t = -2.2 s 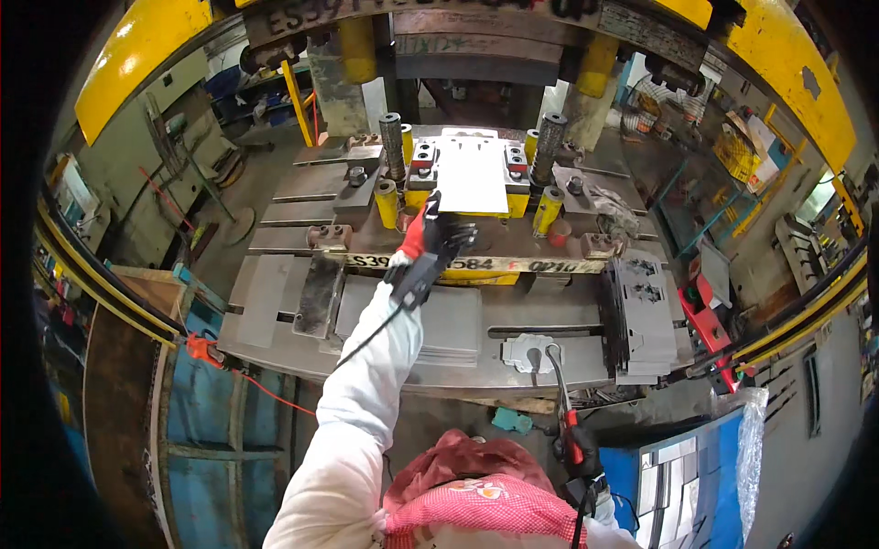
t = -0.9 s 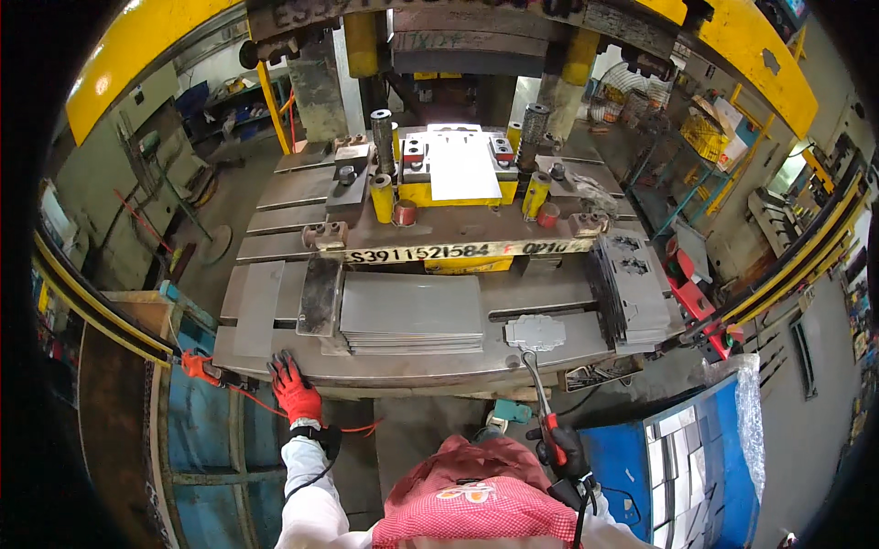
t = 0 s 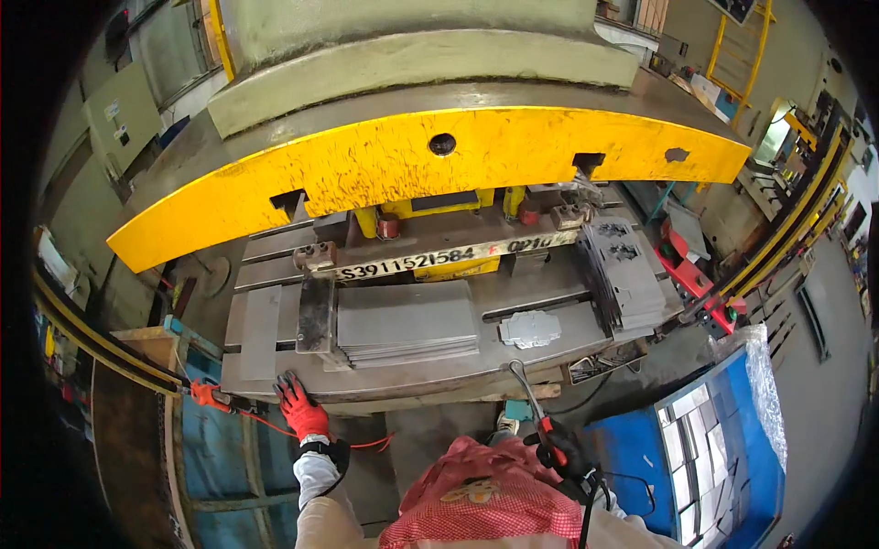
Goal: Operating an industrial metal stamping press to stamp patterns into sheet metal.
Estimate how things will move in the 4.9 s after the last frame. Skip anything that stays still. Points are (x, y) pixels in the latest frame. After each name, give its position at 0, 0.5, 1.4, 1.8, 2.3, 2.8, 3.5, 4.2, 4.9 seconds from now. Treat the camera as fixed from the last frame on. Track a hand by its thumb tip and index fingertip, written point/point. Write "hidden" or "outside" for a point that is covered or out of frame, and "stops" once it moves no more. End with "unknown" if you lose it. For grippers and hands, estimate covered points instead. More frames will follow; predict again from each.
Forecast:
red-handled magnetic pickup tool: (541, 416) (534, 381) (577, 306) (583, 361) (523, 352) (507, 223) (492, 199) (571, 421) (572, 415)
rectangular metal sheet: (438, 173) (438, 173) (438, 173) (429, 185) (442, 325) (456, 206) (441, 183) stops
small stamped metal plate: hidden hidden (519, 248) (523, 334) (529, 328) stops
left hand: (313, 404)/(291, 376) (313, 401)/(292, 374) (437, 219)/(443, 210) (433, 236)/(430, 219) (394, 264)/(410, 254) (378, 219)/(423, 218) (431, 222)/(458, 219) stops
right hand: (554, 435)/(539, 426) (544, 411)/(535, 390) (592, 329)/(573, 317) (596, 379)/(586, 369) (557, 380)/(534, 334) (528, 242)/(510, 232) (506, 206)/(491, 210) (582, 434)/(567, 435) (583, 430)/(569, 427)

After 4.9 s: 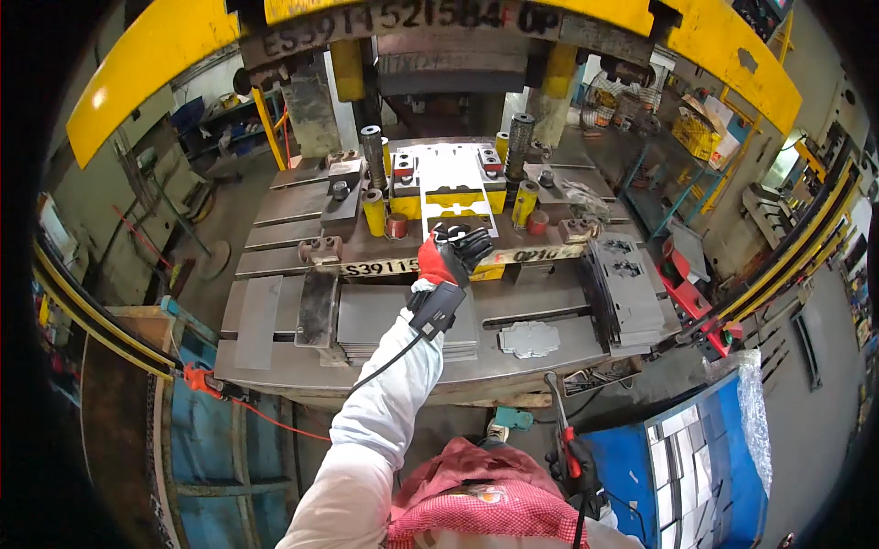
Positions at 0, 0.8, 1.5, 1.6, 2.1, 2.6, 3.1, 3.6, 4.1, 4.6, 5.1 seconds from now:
red-handled magnetic pickup tool: (564, 427) (563, 428) (491, 177) (497, 179) (577, 362) (565, 365) (512, 324) (525, 336) (568, 396) (538, 285) (513, 285)
rectangular metal sheet: (455, 188) (452, 188) (458, 187) (465, 186) (376, 259) (139, 452) hidden hidden hidden hidden hidden
rectangular metal sheet: (391, 316) (391, 316) (391, 316) (391, 316) (391, 316) (391, 316) (391, 316) (408, 318) (449, 290) (458, 190) (424, 194)
small stamped metal plate: hidden hidden (455, 160) (463, 160) (537, 298) (520, 336) stops
left hand: (440, 225)/(465, 225) (437, 223)/(464, 225) (440, 228)/(463, 229) (441, 227)/(464, 229) (335, 336)/(338, 307) (148, 448)/(135, 440) (257, 467)/(247, 462) (381, 405)/(389, 385) (443, 325)/(445, 312) (432, 213)/(439, 205) (430, 226)/(445, 226)
right hand: (575, 443)/(561, 439) (574, 448)/(558, 442) (500, 188)/(489, 194) (501, 184)/(490, 189) (592, 381)/(576, 366) (574, 389)/(567, 367) (527, 341)/(513, 325) (545, 359)/(530, 337) (592, 422)/(564, 395) (561, 307)/(536, 296) (552, 306)/(528, 296)

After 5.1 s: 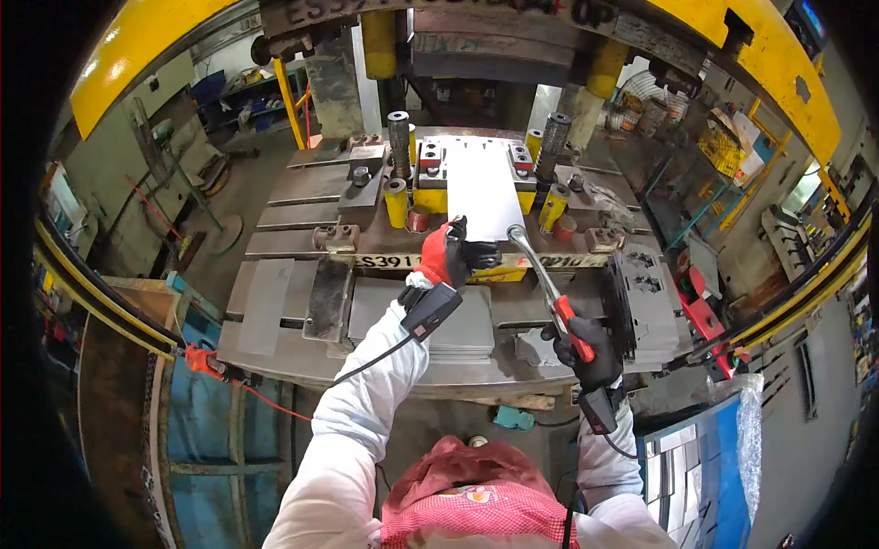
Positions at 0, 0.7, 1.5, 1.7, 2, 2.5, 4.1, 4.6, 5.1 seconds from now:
red-handled magnetic pickup tool: (556, 295) (574, 298) (571, 298) (568, 298) (561, 296) (556, 196) (589, 404) (564, 417) (559, 434)
rectangular metal sheet: (481, 189) (512, 194) (510, 198) (507, 217) (501, 189) (515, 195) (512, 175) stops
left hand: (480, 222)/(494, 225) (487, 224)/(494, 223) (486, 219)/(503, 223) (477, 220)/(495, 223) (486, 216)/(503, 220) (490, 218)/(502, 225) (475, 186)/(492, 199) (302, 353)/(279, 337) (322, 370)/(317, 339)
right hand: (591, 322)/(568, 309) (590, 323)/(571, 311) (588, 325)/(570, 306) (583, 325)/(567, 306) (585, 323)/(568, 308) (572, 208)/(558, 208) (598, 429)/(581, 421) (575, 442)/(559, 432) (567, 458)/(549, 452)

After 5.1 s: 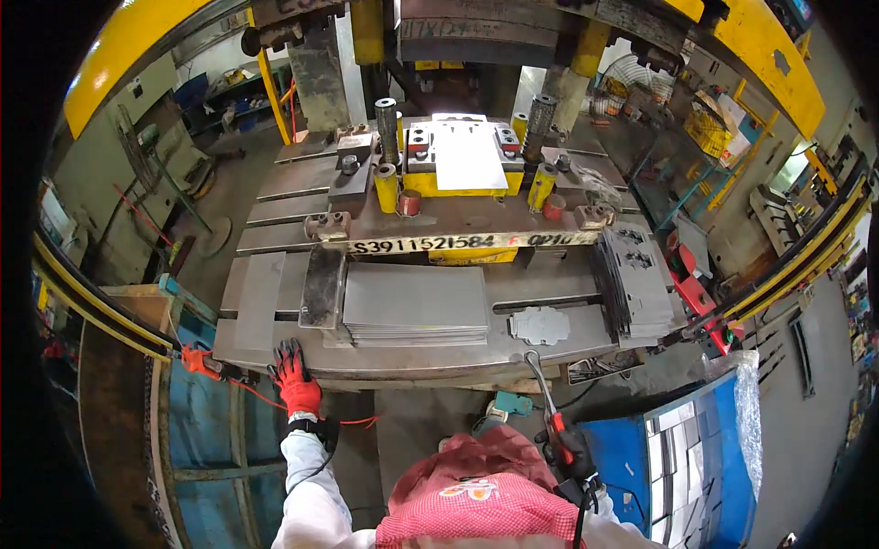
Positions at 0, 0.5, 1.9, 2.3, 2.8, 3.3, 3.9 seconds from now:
red-handled magnetic pickup tool: (554, 410) (554, 411) (520, 153) (551, 200) (569, 366) (582, 333) (541, 284)
rectangular metal sheet: (467, 155) (467, 155) (467, 155) (467, 155) (458, 155) (457, 302) (487, 241)
small stamped metal plate: hidden hidden hidden (477, 139) (531, 325) (539, 323) (539, 323)
left hand: (307, 377)/(296, 346) (307, 380)/(294, 348) (300, 377)/(284, 351) (365, 315)/(338, 288) (461, 184)/(461, 177) (402, 245)/(402, 236) (385, 176)/(405, 176)
right hand: (565, 434)/(546, 430) (566, 435)/(550, 425) (533, 171)/(519, 171) (574, 225)/(555, 214) (580, 387)/(572, 373) (599, 367)/(584, 327) (558, 316)/(539, 293)

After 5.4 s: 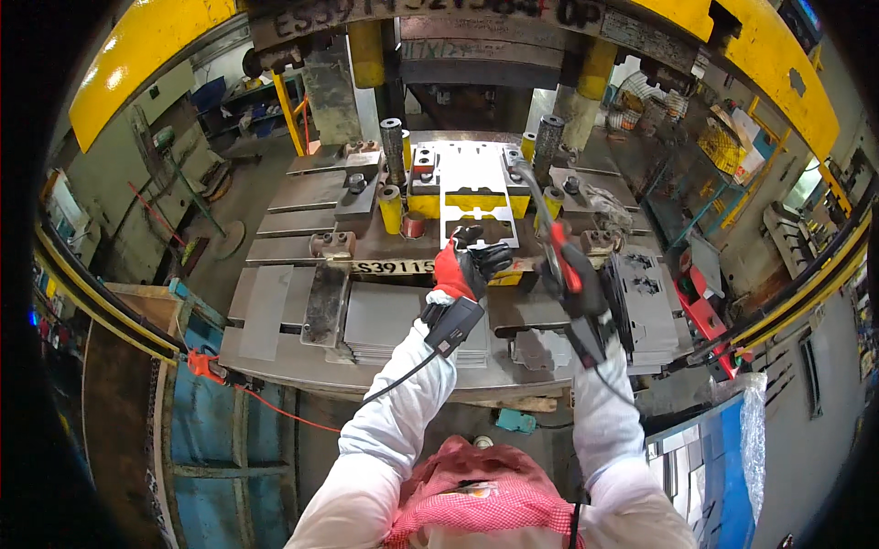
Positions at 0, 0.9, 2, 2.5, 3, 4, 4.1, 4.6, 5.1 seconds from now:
red-handled magnetic pickup tool: (552, 228) (574, 455) (578, 451) (552, 276) (554, 231) (529, 337) (523, 330) (558, 416) (574, 327)
rectangular metal sheet: (401, 316) (401, 316) (401, 316) (401, 316) (401, 316) (401, 316) (401, 316) (428, 355) (506, 206)
small stamped metal plate: hidden hidden hidden hidden (493, 160) (541, 351) stops
left hand: (468, 229)/(482, 230) (473, 223)/(483, 226) (469, 220)/(488, 226) (459, 229)/(482, 236) (468, 265)/(471, 241) (217, 427)/(223, 417) (290, 421)/(298, 413) (441, 386)/(448, 377) (462, 225)/(477, 221)
right hand: (567, 249)/(550, 244) (579, 462)/(563, 458) (584, 471)/(568, 464) (566, 302)/(551, 285) (574, 263)/(555, 249) (547, 357)/(533, 343) (543, 346)/(529, 333) (578, 439)/(560, 417) (592, 360)/(567, 339)

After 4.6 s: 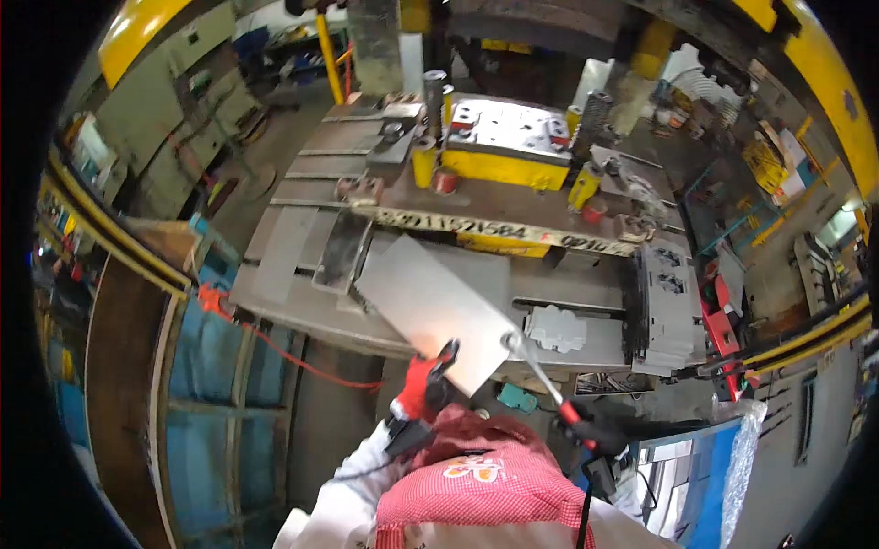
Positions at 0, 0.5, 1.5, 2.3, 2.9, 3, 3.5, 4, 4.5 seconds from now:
red-handled magnetic pickup tool: (559, 399) (591, 310) (581, 273) (579, 273) (579, 276) (579, 275) (571, 271) (559, 154) (593, 373)
rectangular metal sheet: (439, 312) (541, 171) (512, 158) (508, 159) (513, 161) (514, 172) (512, 160) (519, 161) (517, 166)
small stamped metal plate: hidden hidden hidden hidden hidden hidden hidden (522, 125) (566, 308)
left hand: (447, 349)/(456, 341) (494, 189)/(509, 187) (490, 187)/(510, 191) (491, 188)/(513, 190) (490, 189)/(505, 188) (487, 190)/(504, 187) (489, 190)/(500, 191) (488, 188)/(502, 190) (479, 198)/(495, 196)
right hand: (574, 426)/(560, 400) (603, 346)/(582, 321) (604, 300)/(578, 290) (603, 300)/(577, 292) (601, 303)/(575, 289) (600, 302)/(575, 289) (593, 301)/(573, 288) (574, 155)/(558, 157) (599, 400)/(589, 387)

